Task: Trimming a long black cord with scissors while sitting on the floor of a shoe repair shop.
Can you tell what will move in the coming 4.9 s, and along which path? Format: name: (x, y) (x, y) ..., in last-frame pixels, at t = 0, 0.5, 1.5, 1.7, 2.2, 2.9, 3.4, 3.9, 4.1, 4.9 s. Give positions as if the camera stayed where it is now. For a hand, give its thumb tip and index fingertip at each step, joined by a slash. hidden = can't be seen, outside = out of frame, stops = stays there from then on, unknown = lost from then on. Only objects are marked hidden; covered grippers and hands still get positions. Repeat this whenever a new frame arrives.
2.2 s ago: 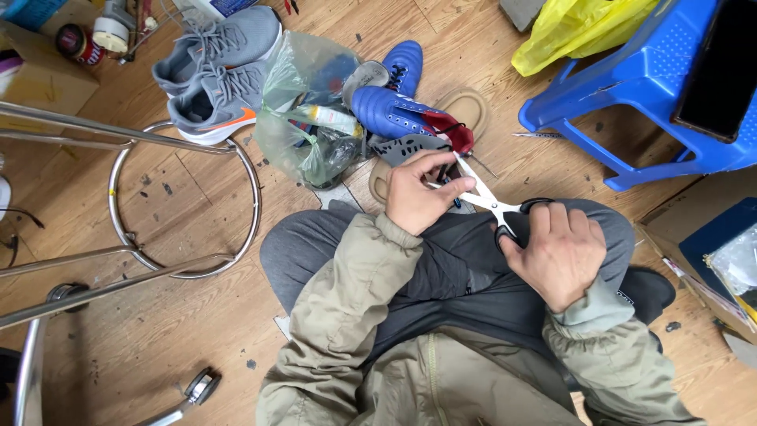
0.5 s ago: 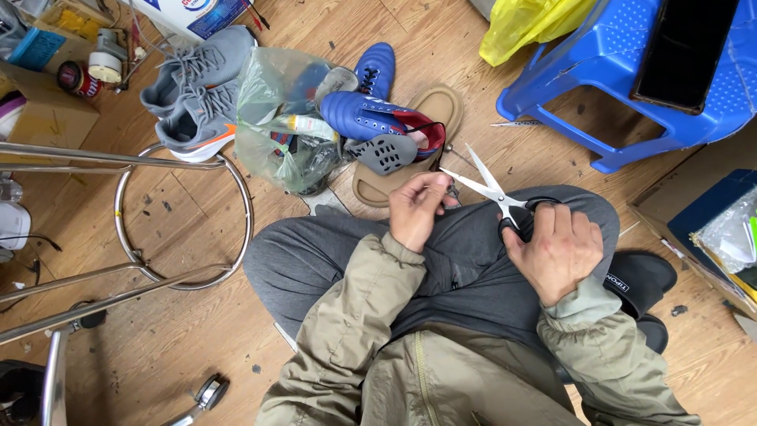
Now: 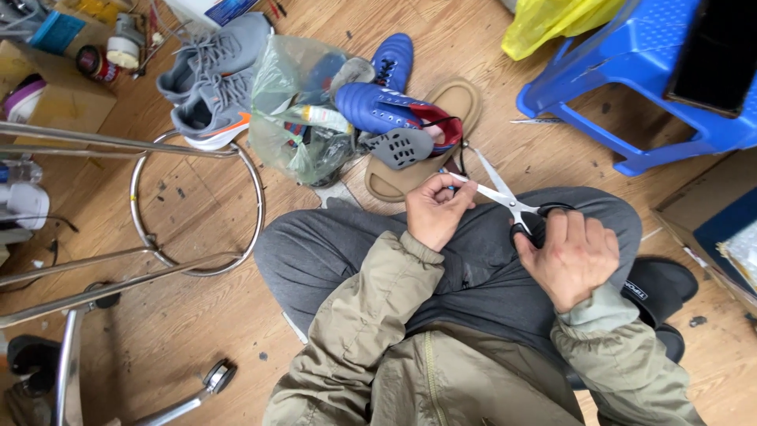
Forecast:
black-handled scissors: (513, 205) (493, 208) (490, 217) (494, 215) (500, 221) (503, 221) (513, 201) (499, 188) (509, 184) (567, 184)
long black cord: (454, 186) (442, 186) (436, 196) (440, 180) (439, 202) (437, 183) (461, 186) (458, 200) (463, 200) (424, 191)
left hand: (469, 187)/(465, 185) (449, 174)/(456, 186) (441, 202)/(444, 202) (431, 191)/(433, 191) (451, 208)/(449, 203) (430, 191)/(432, 201) (450, 215)/(464, 190) (450, 215)/(447, 178) (450, 219)/(453, 207) (341, 193)/(328, 196)
right hand: (510, 227)/(553, 217) (493, 231)/(527, 228) (505, 236)/(530, 218) (508, 236)/(535, 219) (511, 239)/(539, 220) (526, 240)/(552, 229) (476, 227)/(488, 211) (460, 213)/(474, 201) (465, 202)/(482, 192) (513, 188)/(530, 187)

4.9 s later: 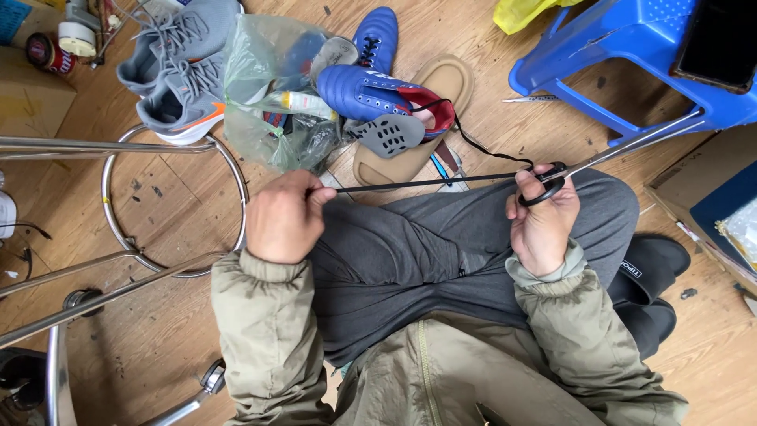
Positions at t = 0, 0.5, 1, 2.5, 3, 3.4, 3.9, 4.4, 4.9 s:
black-handled scissors: (580, 167) (542, 165) (521, 136) (484, 149) (479, 195) (482, 192) (478, 191) (476, 185) (492, 131)
long black cord: (426, 182) (457, 191) (472, 180) (409, 143) (395, 131) (401, 133) (398, 137) (400, 140) (422, 144)
left hand: (334, 191)/(319, 194) (415, 202)/(420, 172) (461, 199)/(470, 201) (418, 161)/(399, 117) (408, 151)/(376, 97) (418, 168)/(386, 106) (417, 168)/(386, 109) (415, 167)/(384, 112) (430, 171)/(404, 115)
right hand: (520, 174)/(539, 171) (485, 187)/(505, 176) (478, 170)/(496, 155) (462, 189)/(483, 161) (474, 226)/(485, 209) (475, 225)/(491, 209) (472, 219)/(487, 205) (465, 217)/(488, 211) (439, 160)/(456, 141)

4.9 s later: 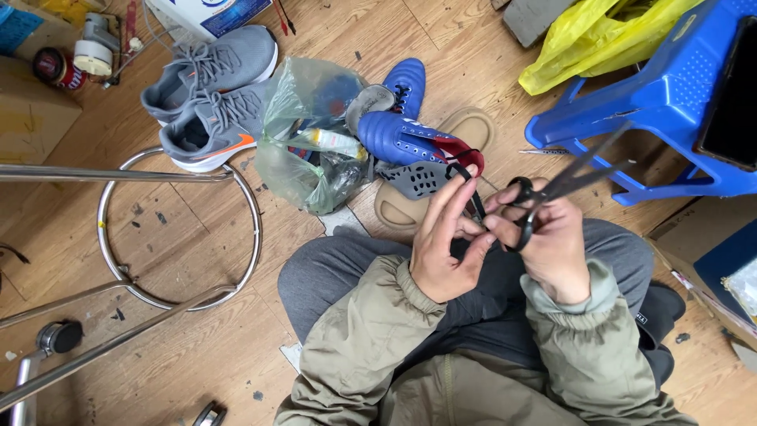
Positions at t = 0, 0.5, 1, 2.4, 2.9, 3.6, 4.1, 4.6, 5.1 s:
black-handled scissors: (543, 196) (520, 194) (506, 211) (543, 217) (536, 202) (527, 226) (531, 226) (529, 214) (529, 245)
long black cord: (477, 204) (481, 209) (480, 220) (473, 200) (481, 201) (483, 216) (482, 218) (450, 206) (449, 205)
left hand: (487, 230)/(471, 180) (460, 212)/(456, 197) (470, 213)/(470, 198) (485, 210)/(462, 192) (487, 218)/(464, 208) (484, 218)/(473, 199) (470, 213)/(452, 192) (470, 220)/(430, 183) (475, 228)/(431, 182)
right hand: (489, 218)/(505, 201) (488, 224)/(498, 203) (491, 235)/(503, 221) (508, 231)/(524, 213) (496, 214)/(513, 197) (488, 231)/(502, 219) (498, 234)/(513, 224) (516, 254)/(530, 222) (533, 272)/(556, 253)

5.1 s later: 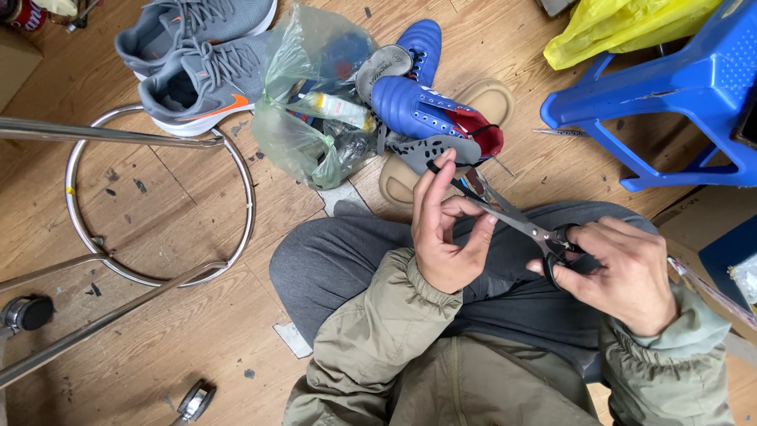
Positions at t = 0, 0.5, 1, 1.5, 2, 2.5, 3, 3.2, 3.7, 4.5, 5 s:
black-handled scissors: (539, 234) (533, 238) (533, 238) (526, 245) (509, 245) (511, 249) stops
long black cord: (464, 189) (463, 194) (468, 192) (477, 193) (478, 196) (477, 197) (473, 196) (470, 191) (474, 193) (475, 198) (485, 198)
left hand: (489, 215)/(447, 162) (487, 217)/(449, 169) (493, 218)/(458, 165) (502, 229)/(468, 156) (495, 230)/(464, 156) (493, 229)/(466, 154) (485, 222)/(459, 151) (481, 215)/(461, 149) (486, 212)/(462, 159) (489, 216)/(464, 165) (500, 219)/(481, 167)
right hand: (542, 263)/(568, 244) (537, 265)/(564, 251) (539, 267)/(564, 253) (536, 280)/(509, 264) (517, 288)/(515, 280) (514, 287)/(524, 285) (503, 288)/(531, 285) (503, 281)/(532, 278) (508, 277)/(536, 273) (512, 272)/(536, 270) (507, 282)/(532, 273)

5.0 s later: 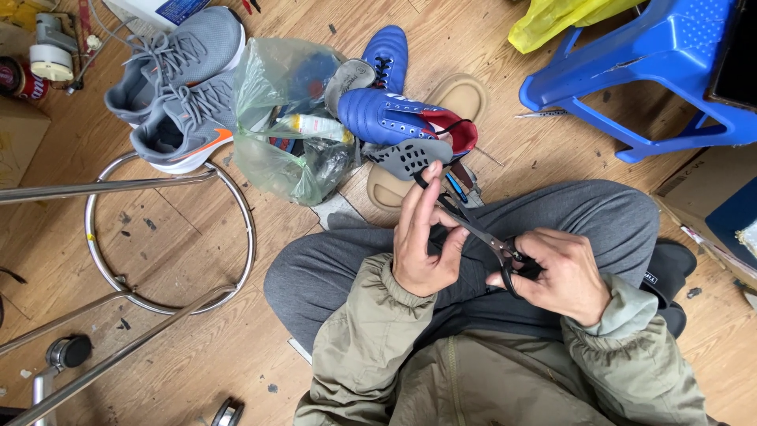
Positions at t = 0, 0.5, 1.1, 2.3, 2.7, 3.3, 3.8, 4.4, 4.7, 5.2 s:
black-handled scissors: (497, 246) (498, 245) (493, 238) (500, 222) (512, 227) (591, 220) (568, 196) (729, 140) (708, 139) (626, 137)
long black cord: (444, 202) (444, 202) (444, 203) (436, 199) (451, 190) (487, 233) (517, 258) (440, 217) (491, 230) (529, 202)
left hand: (465, 220)/(431, 173) (465, 220)/(432, 176) (465, 221)/(436, 179) (453, 213)/(416, 168) (476, 208)/(470, 207) (470, 219)/(493, 208) (527, 263)/(524, 261) (265, 267)/(275, 275) (252, 260)/(273, 267) (536, 214)/(524, 210)
right hand: (492, 279)/(518, 266) (493, 270)/(518, 262) (485, 265)/(511, 254) (489, 250)/(518, 232) (513, 240)/(552, 228) (552, 252)/(558, 229) (527, 238)/(528, 218) (625, 165)/(649, 151) (613, 166)/(638, 149) (544, 202)/(564, 178)

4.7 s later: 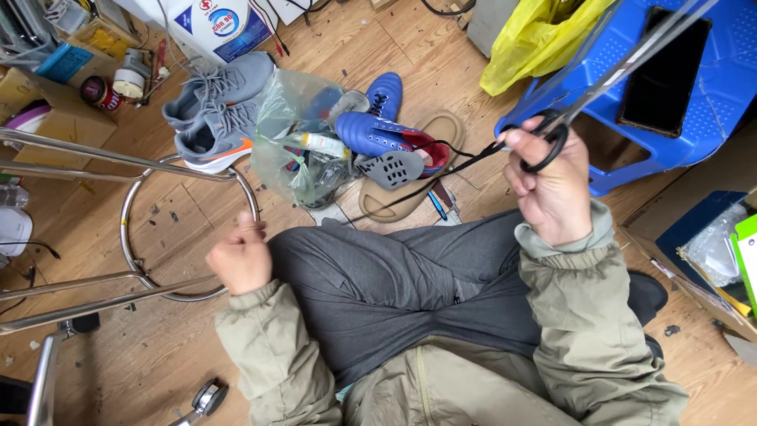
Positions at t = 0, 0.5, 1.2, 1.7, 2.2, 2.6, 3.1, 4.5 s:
black-handled scissors: (568, 115) (512, 113) (550, 94) (550, 117) (553, 150) (464, 121) (448, 105) (496, 179)
long black cord: (426, 187) (455, 168) (421, 197) (378, 204) (370, 185) (434, 177) (430, 180) (418, 99)
left hand: (251, 213)/(267, 225) (463, 179)/(458, 181) (349, 281)/(355, 284) (256, 273)/(258, 274) (220, 201)/(227, 212) (430, 181)/(433, 168) (432, 202)/(429, 179) (428, 140)/(413, 60)
right hand: (509, 137)/(526, 125) (460, 162)/(477, 146) (508, 116)/(525, 103) (504, 133)/(522, 124) (502, 158)/(522, 154) (431, 167)/(445, 146) (422, 145)/(435, 123) (476, 197)/(513, 198)

